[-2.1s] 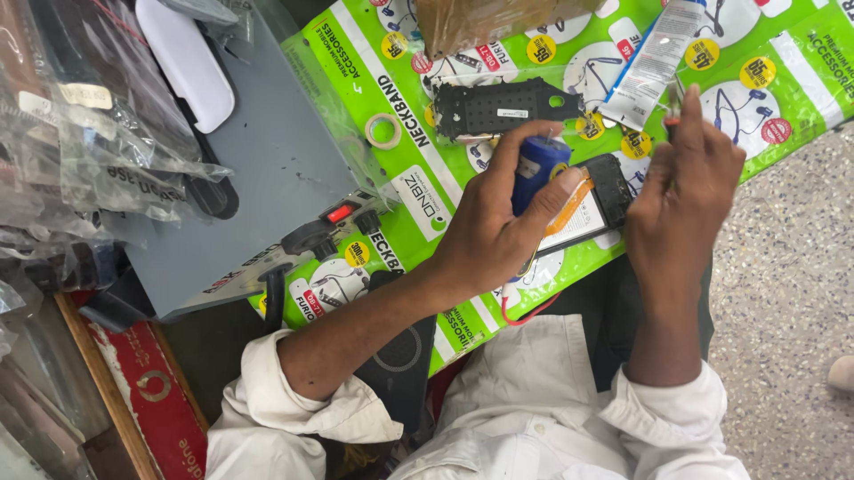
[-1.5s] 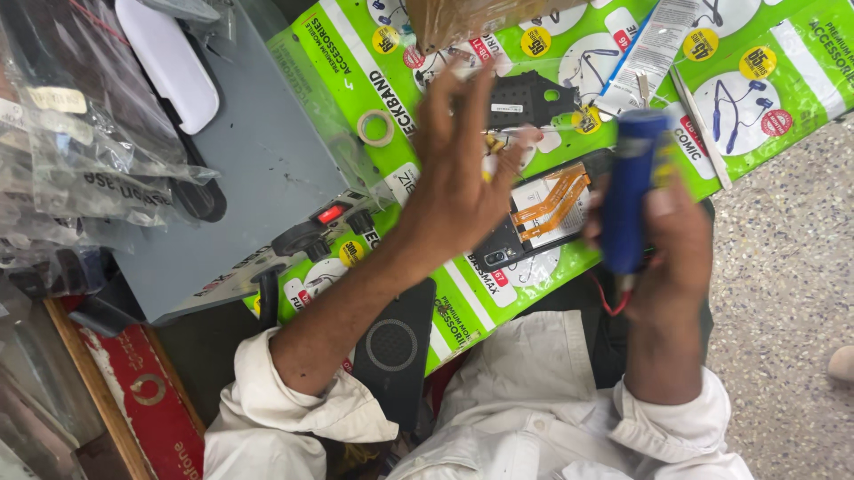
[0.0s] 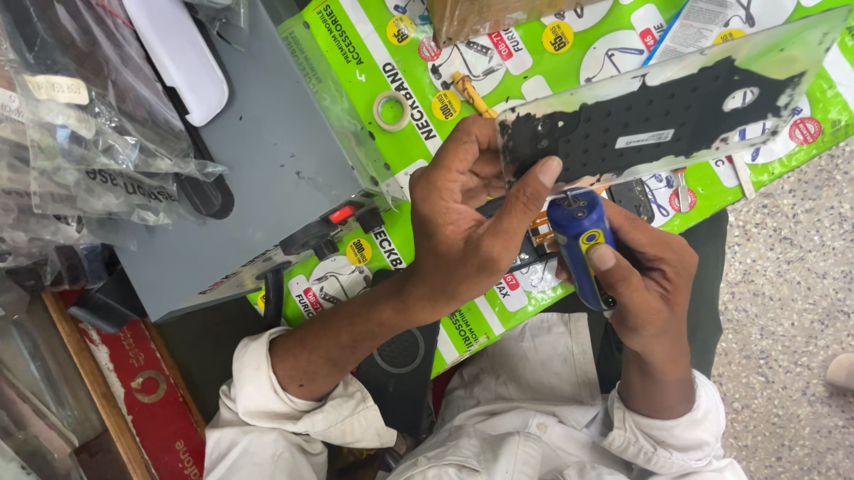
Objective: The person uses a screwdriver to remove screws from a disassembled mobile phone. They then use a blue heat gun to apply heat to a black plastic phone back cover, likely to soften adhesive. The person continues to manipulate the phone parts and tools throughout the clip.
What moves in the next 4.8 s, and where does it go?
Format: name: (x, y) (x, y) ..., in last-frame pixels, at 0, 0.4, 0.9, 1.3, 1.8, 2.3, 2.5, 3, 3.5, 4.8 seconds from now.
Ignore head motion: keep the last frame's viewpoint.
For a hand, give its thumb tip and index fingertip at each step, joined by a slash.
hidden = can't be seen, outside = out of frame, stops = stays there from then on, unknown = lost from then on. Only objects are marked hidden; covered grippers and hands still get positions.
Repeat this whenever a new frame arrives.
blue handheld rotary tool: (583, 247) (618, 239) (630, 242) (657, 238) (689, 237) (686, 234) (692, 232) (683, 227) (689, 226) (713, 224)
clear and black phone back cover: (660, 117) (666, 116) (666, 121) (652, 137) (626, 133) (623, 133) (620, 135) (628, 140) (632, 141) (562, 157)
left hand: (550, 172)/(532, 161) (549, 188)/(534, 177) (532, 183)/(523, 166) (508, 171)/(499, 151) (488, 159)/(473, 142) (489, 168)/(475, 152) (490, 169)/(476, 153) (494, 178)/(483, 154) (497, 180)/(488, 160) (482, 158)/(480, 127)
right hand: (595, 246)/(578, 198) (632, 236)/(609, 195) (651, 237)/(627, 196) (683, 232)/(652, 196) (721, 238)/(676, 206) (716, 231)/(678, 191) (722, 226)/(679, 190) (709, 220)/(681, 179) (716, 216)/(686, 178) (667, 220)/(700, 178)

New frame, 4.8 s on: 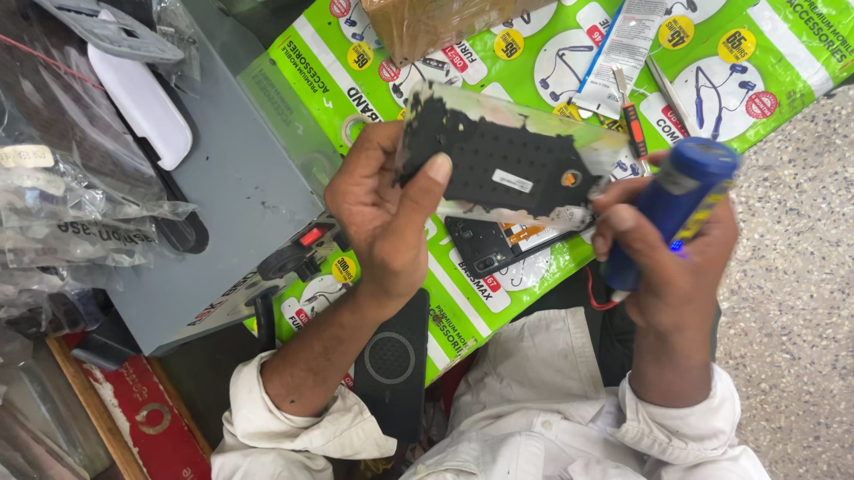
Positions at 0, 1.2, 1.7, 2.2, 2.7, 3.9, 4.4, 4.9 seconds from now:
blue handheld rotary tool: (671, 207) (502, 282) (499, 283) (492, 282) (491, 281) (501, 276) (498, 278) (509, 267)
clear and black phone back cover: (507, 160) (361, 152) (366, 153) (355, 157) (346, 167) (367, 152) stops
left hand: (435, 169)/(429, 140) (315, 155)/(439, 117) (332, 174)/(451, 144) (326, 170)/(429, 161) (323, 188)/(417, 170) (333, 166)/(456, 156) (333, 158)/(455, 160) (328, 150)/(448, 160)
right hand: (625, 207)/(655, 163) (508, 288)/(484, 248) (503, 293)/(480, 248) (491, 290)/(482, 245) (493, 287)/(484, 240) (500, 292)/(490, 238) (498, 293)/(487, 242) (507, 286)/(501, 233)

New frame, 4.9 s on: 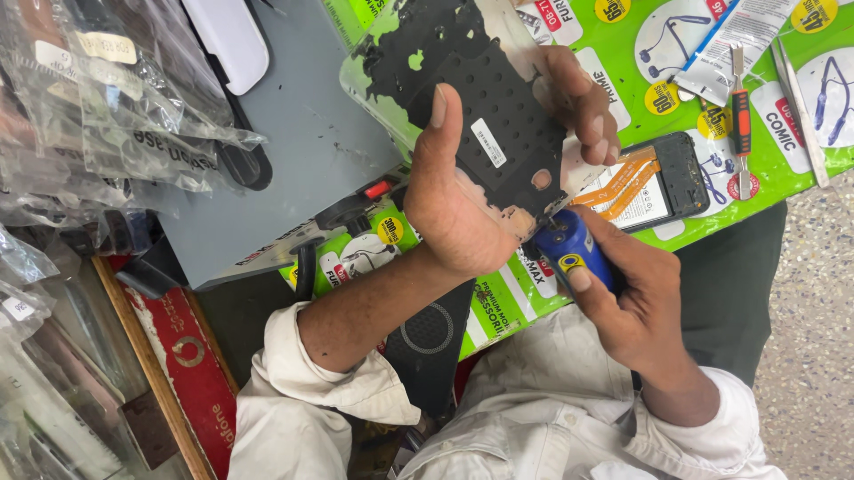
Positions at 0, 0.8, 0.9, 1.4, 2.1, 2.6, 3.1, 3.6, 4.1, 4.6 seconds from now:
blue handheld rotary tool: (574, 253) (570, 257) (574, 255) (577, 252) (578, 250) (578, 254) (571, 259) (583, 249) (580, 251) (598, 244)
clear and black phone back cover: (470, 101) (467, 101) (469, 100) (495, 103) (490, 103) (487, 104) (484, 104) (487, 102) (486, 101) (480, 97)
left hand: (429, 92)/(560, 123) (422, 78)/(547, 116) (430, 76)/(557, 117) (478, 98)/(602, 138) (468, 105)/(595, 134) (466, 106)/(593, 137) (460, 99)/(591, 134) (453, 95)/(588, 134) (446, 89)/(583, 130) (436, 84)/(573, 131)
right hand: (570, 273)/(570, 216) (573, 276)/(573, 217) (575, 274)/(578, 214) (579, 270)/(587, 212) (580, 270)/(586, 209) (578, 272)/(586, 212) (572, 275)/(576, 217) (586, 264)/(592, 204) (581, 268)/(587, 209) (598, 254)/(600, 199)

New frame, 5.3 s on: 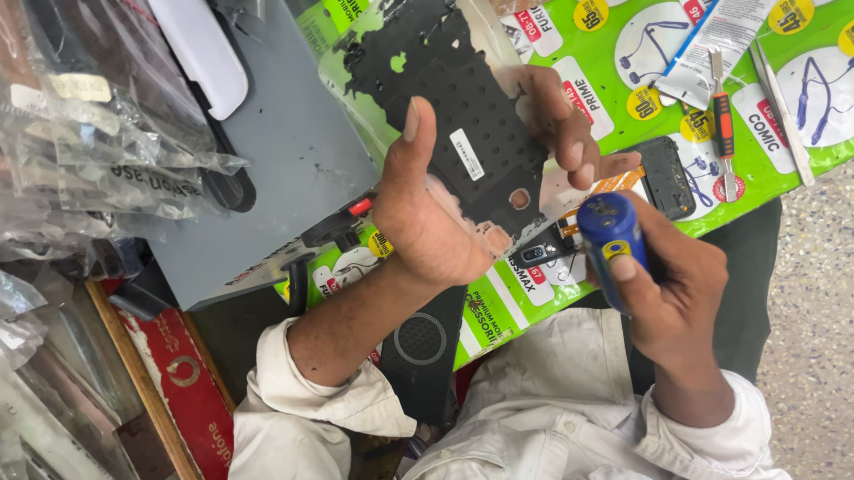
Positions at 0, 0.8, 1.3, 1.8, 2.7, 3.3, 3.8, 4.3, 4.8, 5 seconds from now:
blue handheld rotary tool: (615, 247) (607, 249) (599, 250) (594, 253) (591, 252) (598, 250) (655, 268) (626, 302) (628, 301) (638, 280)
clear and black phone back cover: (447, 109) (457, 113) (471, 131) (472, 137) (469, 131) (463, 122) (540, 141) (560, 160) (571, 172) (573, 185)
left hand: (396, 111)/(536, 151) (408, 106)/(545, 162) (447, 159)/(579, 156) (454, 164)/(587, 149) (440, 132)/(569, 160) (438, 109)/(555, 160) (557, 126)/(567, 105) (584, 158)/(586, 125) (594, 179)/(595, 141) (596, 196)/(600, 160)
right hand: (618, 252)/(614, 197) (610, 260)/(612, 200) (598, 264)/(601, 202) (595, 265)/(596, 206) (595, 264)/(595, 203) (604, 265)/(595, 210) (669, 298)/(639, 231) (636, 340)/(613, 260) (636, 331)/(615, 256) (639, 313)/(624, 243)

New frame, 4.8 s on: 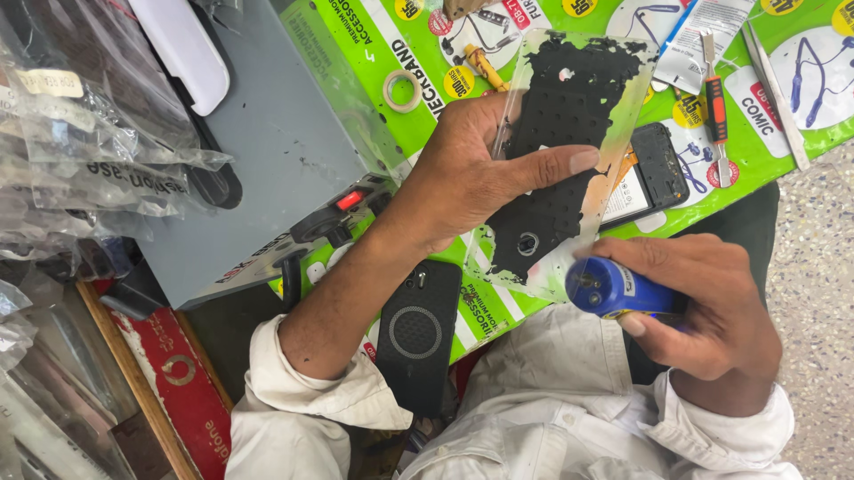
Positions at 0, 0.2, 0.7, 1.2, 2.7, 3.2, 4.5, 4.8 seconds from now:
blue handheld rotary tool: (622, 289) (631, 268) (605, 255) (613, 240) (668, 222) (660, 218) (673, 200) (677, 218)
clear and black phone back cover: (560, 160) (563, 173) (564, 159) (571, 168) (548, 212) (547, 211) (539, 204) (538, 251)
left hand: (584, 167)/(584, 128) (586, 183)/(590, 147) (579, 168)/(576, 157) (570, 194)/(542, 194) (555, 234)/(522, 229) (555, 232)/(522, 231) (540, 223)/(511, 218) (549, 259)/(547, 244)
right hand: (630, 319)/(608, 244) (634, 301)/(617, 231) (605, 280)/(595, 214) (610, 262)/(612, 198) (656, 238)/(661, 175) (649, 234)/(657, 171) (660, 217)/(668, 160) (625, 232)/(651, 178)

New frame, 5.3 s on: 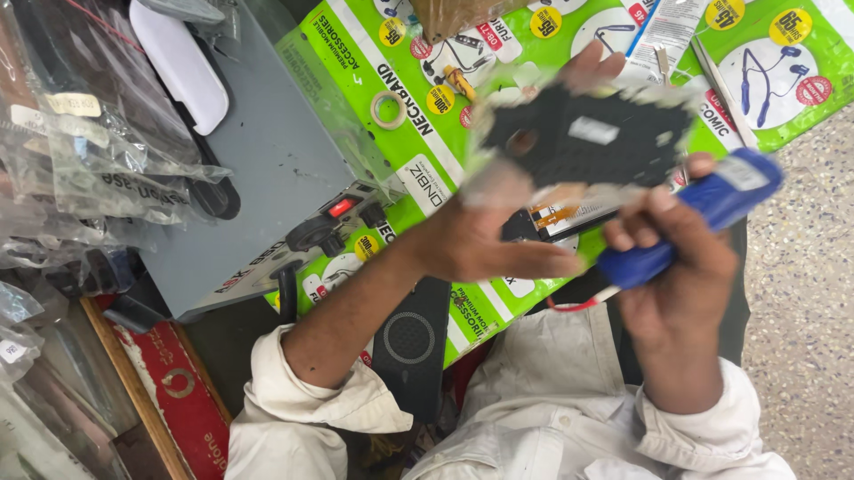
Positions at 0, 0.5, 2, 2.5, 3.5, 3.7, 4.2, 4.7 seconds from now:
blue handheld rotary tool: (691, 217) (544, 262) (523, 265) (520, 270) (522, 268) (545, 255) (529, 264) (526, 265)
clear and black phone back cover: (584, 140) (422, 112) (430, 122) (425, 126) (424, 124) (420, 125) (429, 122) (440, 126)
left hand: (565, 230)/(581, 75) (384, 103)/(479, 70) (376, 118)/(498, 119) (373, 118)/(494, 122) (402, 121)/(503, 124) (388, 123)/(502, 127) (385, 114)/(506, 124) (403, 116)/(520, 124)
right hand: (654, 204)/(685, 180) (558, 266)/(526, 219) (531, 274)/(503, 237) (526, 279)/(502, 233) (530, 273)/(503, 236) (562, 244)/(522, 229) (544, 274)/(512, 233) (538, 275)/(510, 246)

